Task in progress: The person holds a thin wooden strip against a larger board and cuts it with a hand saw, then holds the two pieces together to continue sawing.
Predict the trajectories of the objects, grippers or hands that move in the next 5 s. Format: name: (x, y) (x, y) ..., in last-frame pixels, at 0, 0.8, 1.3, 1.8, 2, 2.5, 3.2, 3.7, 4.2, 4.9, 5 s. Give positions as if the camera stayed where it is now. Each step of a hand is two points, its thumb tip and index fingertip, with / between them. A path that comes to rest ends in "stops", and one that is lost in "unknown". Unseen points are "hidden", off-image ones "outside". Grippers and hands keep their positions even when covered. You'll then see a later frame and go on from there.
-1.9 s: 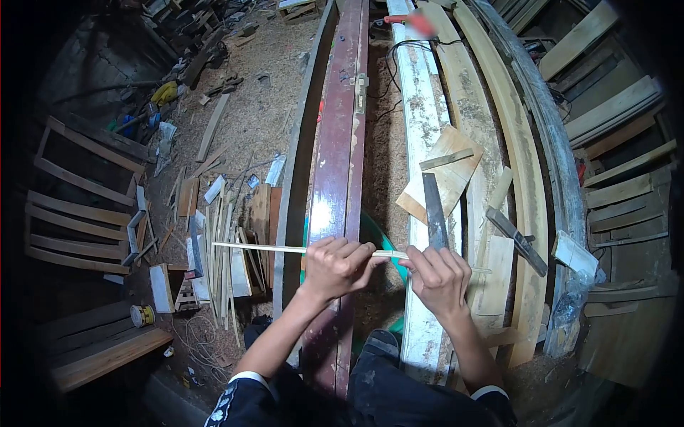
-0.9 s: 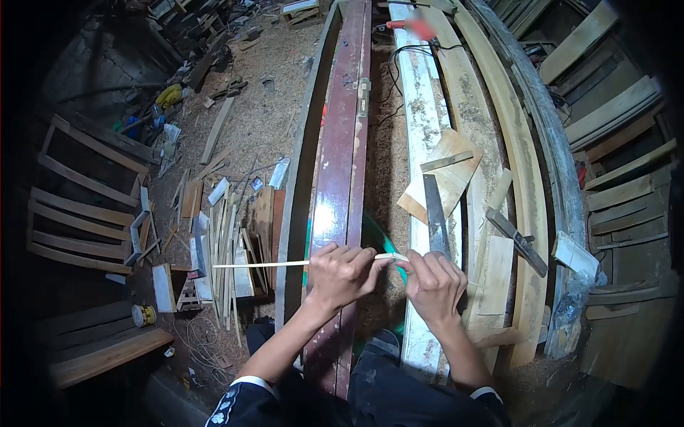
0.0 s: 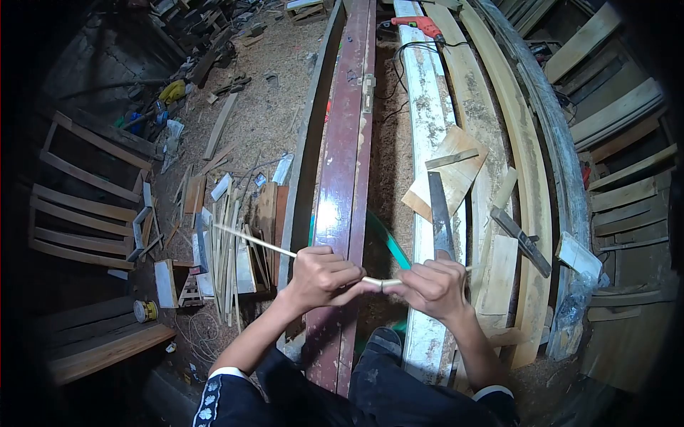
short thin wooden strip: (296, 255) (330, 246) (335, 241) (337, 247) (335, 245) (360, 211) (337, 194) (333, 183) (333, 196) stops
small wooden strip offcut: (433, 274) (484, 265) (485, 250) stops
left hand: (372, 284)/(352, 278) (383, 258)/(387, 244) (388, 264)/(400, 246) (391, 257)/(398, 237) (389, 255)/(398, 235) (372, 258)/(380, 237) (337, 218)/(331, 199) (332, 217)/(327, 199) (293, 225)/(286, 208) (207, 290)/(203, 279) (210, 284)/(205, 274)
right hand: (389, 286)/(405, 277) (463, 252)/(469, 238) (407, 266)/(410, 252) (406, 256)/(412, 249) (410, 251)/(416, 240) (393, 264)/(399, 257) (341, 260)/(347, 257) (338, 248)/(340, 234) (326, 250)/(321, 230) (210, 284)/(204, 271) (218, 283)/(209, 269)

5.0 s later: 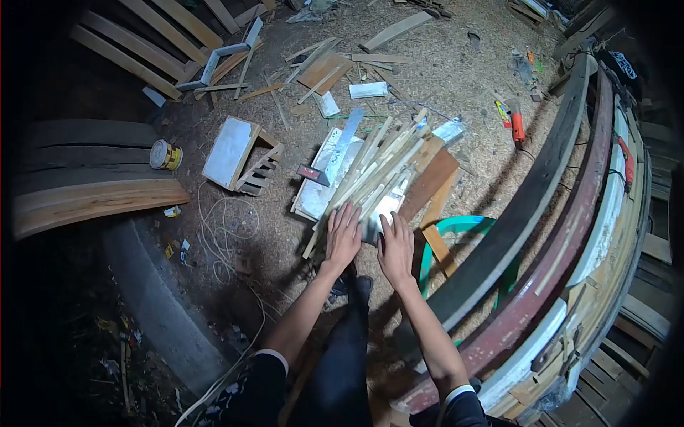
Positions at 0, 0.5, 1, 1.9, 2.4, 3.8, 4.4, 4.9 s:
long thin wooden strip: hidden hidden (382, 207) (499, 246) (565, 279) (563, 269) (573, 260) (574, 255)
left hand: (359, 226)/(358, 207) (354, 219)/(355, 206) (370, 240)/(368, 218) (486, 254)/(491, 234) (566, 283)/(565, 267) (526, 315)/(534, 308) (521, 319)/(535, 303) (522, 316)/(530, 308)
right hand: (382, 237)/(384, 214) (373, 220)/(372, 205) (390, 211)/(386, 198) (493, 288)/(507, 253) (542, 330)/(563, 300) (531, 309)/(546, 293) (527, 318)/(548, 294) (526, 318)/(545, 295)

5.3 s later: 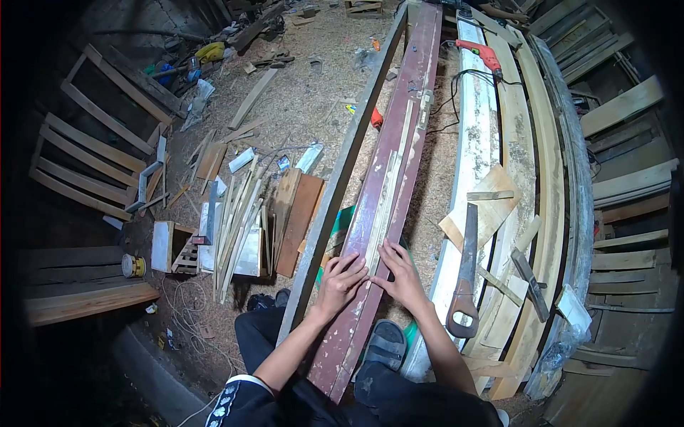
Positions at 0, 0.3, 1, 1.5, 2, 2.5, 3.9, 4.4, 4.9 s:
short thin wooden strip: (381, 210) (379, 212) (380, 211) (379, 212) (379, 212) (380, 212) (379, 218) (380, 227) (384, 192)
long thin wooden strip: (394, 185) (394, 186) (393, 185) (393, 186) (393, 186) (392, 186) (402, 183) (409, 215) (429, 242)
left hand: (364, 279)/(366, 269) (363, 281)/(367, 269) (362, 280)/(366, 270) (363, 281)/(366, 270) (363, 281)/(366, 270) (365, 280)/(365, 270) (371, 259)/(371, 237) (361, 262)/(366, 243) (384, 209)/(386, 188)
right hand: (373, 281)/(380, 247) (373, 281)/(379, 249) (373, 280)/(379, 252) (372, 281)/(379, 252) (373, 280)/(380, 251) (382, 255)/(389, 237) (388, 207)/(399, 206) (413, 209)/(415, 212) (443, 233)/(445, 234)

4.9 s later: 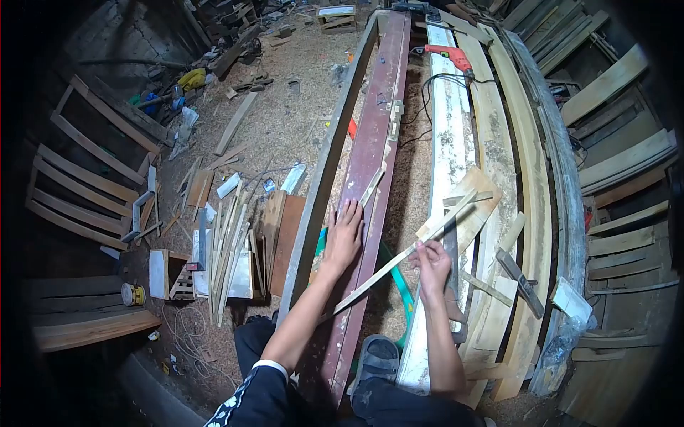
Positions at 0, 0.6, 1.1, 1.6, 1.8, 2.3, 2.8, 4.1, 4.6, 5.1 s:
long thin wooden strip: (406, 253) (391, 266) (375, 249) (365, 235) (347, 229) (370, 233) (377, 239) (382, 223) (377, 224) (376, 225)
hand saw with brown handle: (451, 275) (451, 275) (448, 276) (457, 269) (432, 240) (444, 239) (477, 247) (408, 227) (408, 235) (408, 230)
left hand: (359, 225)/(359, 204) (383, 284)/(405, 259) (375, 260)/(399, 240) (361, 252)/(376, 232) (342, 249)/(358, 226) (368, 242)/(385, 226) (380, 248)/(404, 238) (381, 242)/(401, 218) stops
right hand: (419, 242)/(422, 243) (411, 262)/(424, 260) (431, 322)/(452, 313) (444, 286)/(455, 285) (429, 281)/(438, 277) (447, 270)/(456, 267) (466, 293)/(473, 294) (409, 262)/(417, 243) (404, 258)/(415, 240) (406, 264)/(416, 253)

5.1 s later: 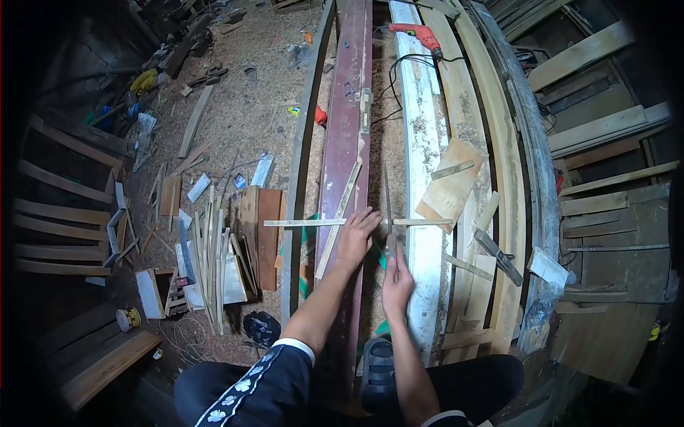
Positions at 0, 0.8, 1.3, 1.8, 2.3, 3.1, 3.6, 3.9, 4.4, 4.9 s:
hand saw with brown handle: (390, 222) (390, 225) (394, 228) (393, 238) (394, 238) (392, 242) (392, 239) (392, 238) (390, 235) (392, 253)
right hand: (394, 260)/(401, 247) (389, 258)/(396, 247) (399, 269)/(402, 255) (397, 283)/(402, 267) (399, 280)/(404, 263) (398, 283)/(403, 267) (397, 281)/(402, 267) (396, 279)/(401, 265) (393, 283)/(398, 269) (395, 296)/(399, 282)

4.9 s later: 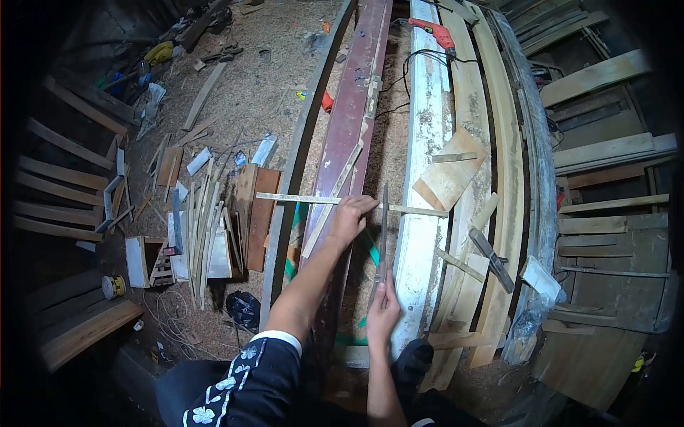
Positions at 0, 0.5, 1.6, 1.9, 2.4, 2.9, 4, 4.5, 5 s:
hand saw with brown handle: (384, 237) (385, 207) (386, 225) (386, 217) (387, 231) (387, 224) (386, 238) (389, 223) (387, 239)
right hand: (382, 282)/(388, 269) (386, 247)/(391, 236) (383, 264)/(391, 252) (387, 250)/(393, 240) (387, 276)/(396, 255) (383, 276)/(390, 251) (377, 278)/(383, 264) (385, 265)/(390, 252) (381, 282)/(388, 269)

